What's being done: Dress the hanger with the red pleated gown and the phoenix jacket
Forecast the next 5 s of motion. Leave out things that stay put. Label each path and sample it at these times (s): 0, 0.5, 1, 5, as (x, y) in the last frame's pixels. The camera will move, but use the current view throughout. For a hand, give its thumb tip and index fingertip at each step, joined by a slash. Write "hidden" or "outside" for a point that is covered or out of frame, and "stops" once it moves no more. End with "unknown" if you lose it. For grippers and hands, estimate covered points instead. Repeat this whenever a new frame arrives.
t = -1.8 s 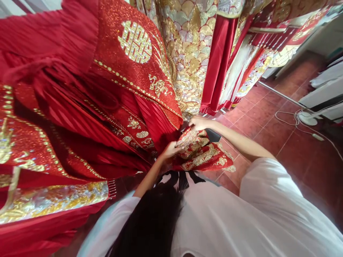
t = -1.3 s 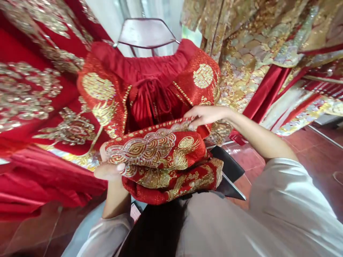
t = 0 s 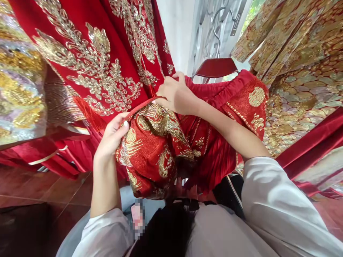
red jacket with gold phoenix embroidery: (153, 146) (172, 139) (185, 135) (181, 121)
left hand: (135, 126)/(137, 118) (174, 86)/(172, 91) unknown
right hand: (152, 99)/(160, 102) (187, 91)/(190, 102) (219, 92)/(216, 104) (259, 56)/(263, 59)

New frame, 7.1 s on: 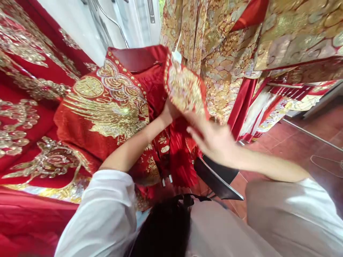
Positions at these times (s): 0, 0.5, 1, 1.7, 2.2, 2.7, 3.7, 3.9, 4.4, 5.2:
red jacket with gold phoenix embroidery: (142, 111) (146, 117) (157, 122) (148, 119) (149, 119) (147, 121) (149, 117) (148, 114) stops
right hand: (194, 130)/(183, 118) (203, 114)/(209, 97) (212, 81)/(211, 85) (160, 51)/(174, 63) (174, 74)/(175, 82) (168, 105)/(173, 85) (155, 137)/(155, 139) (159, 145)/(161, 146) (181, 161)/(181, 159) (169, 171)/(171, 164)

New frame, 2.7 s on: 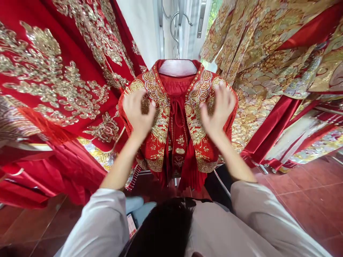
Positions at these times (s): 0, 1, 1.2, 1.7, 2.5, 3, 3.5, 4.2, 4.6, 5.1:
left hand: (156, 104)/(147, 92) (175, 147)/(176, 144) (173, 153)/(172, 147) (160, 169)/(159, 172) (177, 168)/(175, 171) (177, 167)/(175, 168) (179, 168)/(175, 167) (177, 169)/(174, 168) (177, 168)/(175, 167) (179, 171)/(178, 170)
right hand: (198, 107)/(207, 92) (177, 134)/(177, 136) (178, 143)/(180, 144) (193, 164)/(194, 163) (181, 170)/(184, 164) (180, 169)/(183, 164) (180, 166)/(183, 164) (176, 169)/(178, 173) (177, 169)/(179, 173) (179, 168)/(181, 170)

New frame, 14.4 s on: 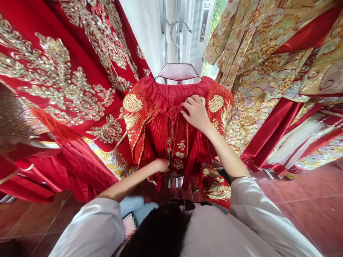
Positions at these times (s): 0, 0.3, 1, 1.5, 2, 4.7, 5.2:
red pleated gown: (176, 128) (180, 133) (178, 135) (177, 131) (177, 130) (170, 166) (174, 158)
left hand: (174, 165)/(170, 164) (175, 120)/(179, 112) (171, 129)/(171, 129) (172, 129)/(172, 131) (172, 131)/(173, 132) (143, 134)/(140, 139) (130, 118)/(126, 121)
right hand: (181, 111)/(180, 107) (188, 126)/(187, 126) (179, 130)/(175, 131) (177, 134)/(175, 132) (178, 138)/(178, 143) (234, 107)/(219, 115) unknown

